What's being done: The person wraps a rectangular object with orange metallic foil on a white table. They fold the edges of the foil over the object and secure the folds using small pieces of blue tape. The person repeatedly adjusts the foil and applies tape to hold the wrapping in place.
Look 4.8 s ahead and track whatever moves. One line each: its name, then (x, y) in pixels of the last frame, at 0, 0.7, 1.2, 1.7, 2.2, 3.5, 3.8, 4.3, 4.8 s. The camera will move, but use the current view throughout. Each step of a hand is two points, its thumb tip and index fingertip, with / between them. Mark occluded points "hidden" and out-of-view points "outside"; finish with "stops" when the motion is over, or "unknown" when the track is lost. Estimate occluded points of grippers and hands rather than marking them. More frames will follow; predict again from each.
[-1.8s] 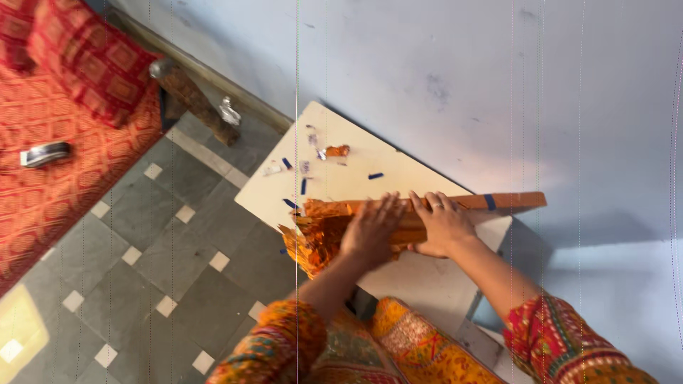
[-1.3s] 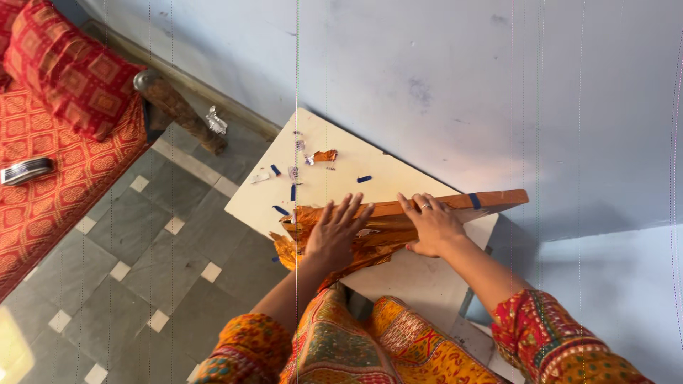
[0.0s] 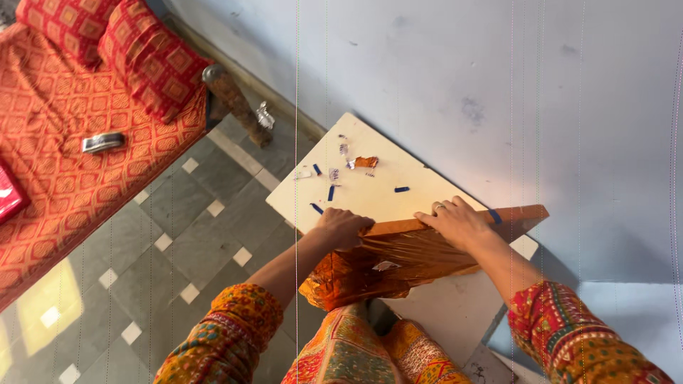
flat box wrapped in orange foil: (406, 254) (378, 258) (377, 276) (377, 293) (380, 292) (381, 296) (379, 295) (378, 294) (379, 261)
long blue tape strip: hidden (336, 212) (336, 212) (336, 212) (336, 212) (341, 212) (343, 211) (373, 202) (372, 189)
left hand: (361, 247)/(367, 232) (322, 260)/(329, 241) (319, 253)/(323, 244) (320, 225)/(310, 220) (316, 229)/(309, 221) (323, 219)/(317, 221) (324, 218)/(318, 218) (369, 221)/(363, 222) (366, 213)/(360, 209)
right hand: (442, 226)/(418, 215) (409, 217)/(406, 199) (392, 217)/(397, 220) (393, 239)/(394, 241) (396, 236)/(398, 238) (400, 247)/(403, 252) (400, 245)/(403, 252) (400, 244)/(404, 248) (398, 215)/(407, 222)

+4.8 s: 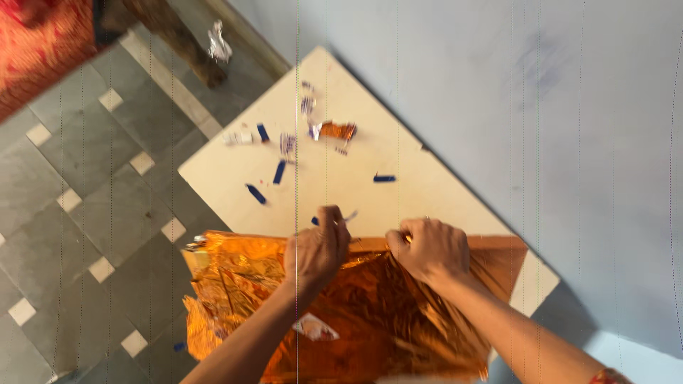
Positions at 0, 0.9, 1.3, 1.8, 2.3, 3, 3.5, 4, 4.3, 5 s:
flat box wrapped in orange foil: (352, 304) (357, 237) (358, 240) (358, 235) (349, 239) (349, 241) (340, 237) (346, 237) (348, 242) (365, 244)
long blue tape strip: (350, 217) (346, 109) (396, 129) (370, 144) (360, 141) (354, 136) (349, 130) (295, 85) (334, 113) (422, 179)
left hand: (341, 223)/(333, 216) (334, 123)/(323, 121) (376, 133)/(365, 127) (357, 145)/(344, 139) (342, 129)/(330, 123) (339, 127)/(328, 120) (337, 123)/(326, 116) (289, 96)/(274, 94) (329, 86)/(314, 73) (415, 152)/(397, 131)
right hand: (393, 232)/(405, 243) (442, 137)/(426, 160) (449, 130)/(432, 160) (445, 143)/(450, 165) (430, 175)/(439, 157) (439, 198)/(441, 173) (425, 201)/(422, 169) (430, 199)/(429, 167) (433, 198)/(431, 166) (437, 200)/(434, 172)

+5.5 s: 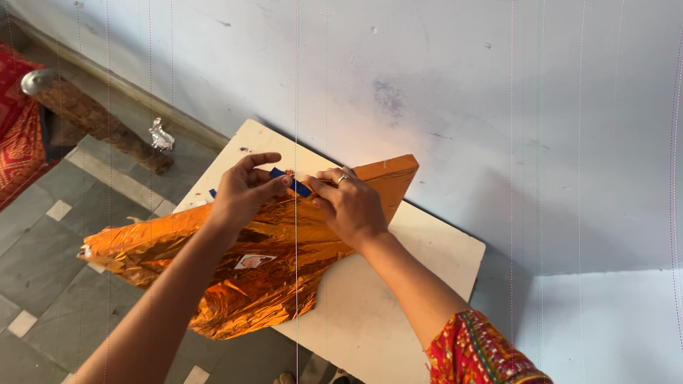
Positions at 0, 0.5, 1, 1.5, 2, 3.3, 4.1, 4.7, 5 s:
flat box wrapped in orange foil: (277, 240) (280, 239) (280, 236) (279, 239) (279, 239) (263, 243) stops
long blue tape strip: (290, 182) (302, 192) (299, 184) (298, 183) (302, 191) stops
left hand: (285, 181)/(277, 159) (301, 187)/(298, 176) (299, 180)/(295, 173) (291, 175)/(281, 154) (301, 177)/(297, 172) (295, 183)/(287, 176) (304, 194)/(287, 185) (308, 198)/(287, 184) (308, 201)/(287, 186)

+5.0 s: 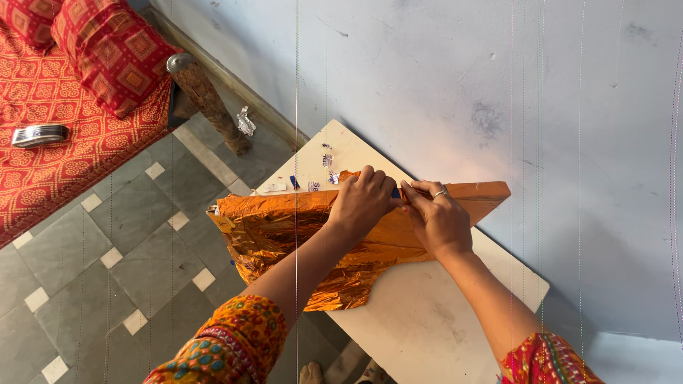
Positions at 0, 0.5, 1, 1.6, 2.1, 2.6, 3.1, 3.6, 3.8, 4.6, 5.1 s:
flat box wrapped in orange foil: (354, 235) (358, 237) (354, 234) (352, 237) (350, 252) (365, 248) (364, 246) (366, 241) (367, 242) (375, 237) (367, 229)
left hand: (399, 206)/(381, 188) (400, 213)/(383, 180) (399, 196)/(389, 189) (308, 222)/(306, 194) (324, 243)/(315, 222) (334, 232)/(331, 208) (350, 218)/(349, 198) (350, 208)/(341, 204) (351, 204)/(341, 209) (285, 185)/(278, 183) (407, 216)/(385, 172)
right hand: (406, 206)/(402, 184) (406, 206)/(403, 184) (406, 206)/(401, 184) (406, 218)/(401, 187) (401, 241)/(390, 182) (381, 238)/(386, 194) (363, 235)/(377, 193) (372, 208)/(388, 183) (381, 201)/(392, 188) (384, 197)/(395, 187) (387, 192)/(396, 184)

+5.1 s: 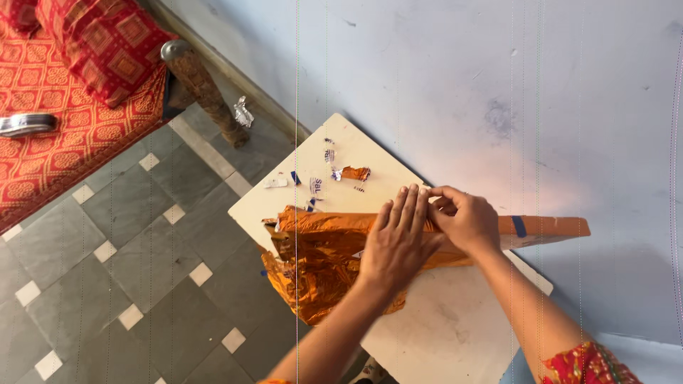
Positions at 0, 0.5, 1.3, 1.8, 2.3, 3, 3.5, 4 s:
flat box wrapped in orange foil: (400, 247) (398, 251) (399, 248) (399, 244) (407, 253) (421, 255) (415, 251) (438, 255)
left hand: (447, 236)/(421, 188) (412, 263)/(387, 198) (400, 259)/(386, 193) (397, 254)/(387, 191) (382, 260)/(387, 196) (355, 274)/(354, 237) (381, 236)/(373, 224) (391, 252)/(399, 236)
right hand: (419, 206)/(426, 197) (518, 193)/(538, 167) (483, 232)/(508, 191) (400, 242)/(399, 197) (419, 239)/(417, 203) (411, 257)/(422, 229) (400, 248)/(418, 223) (414, 276)/(406, 239)

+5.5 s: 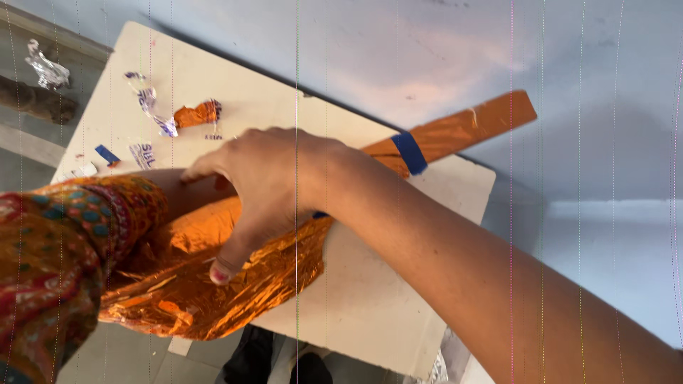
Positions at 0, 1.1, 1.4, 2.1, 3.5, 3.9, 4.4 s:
flat box wrapped in orange foil: (299, 224) (284, 228) (293, 226) (315, 218) (318, 218) (302, 227) (248, 265)
short blue tape strip: (251, 140) (251, 140) (251, 140) (251, 140) (259, 169) (239, 163) (124, 128)
left hand: (275, 189)/(296, 149) (257, 149)/(260, 123) (259, 148)/(264, 111) (247, 148)/(238, 119) (264, 175)/(255, 165) (260, 164)/(250, 159) (208, 92)/(219, 104)
right hand: (235, 287)/(197, 178) (229, 296)/(210, 195) (251, 279)/(245, 226) (273, 286)/(252, 232) (277, 286)/(262, 233) (266, 295)/(255, 238) (256, 284)/(254, 217)

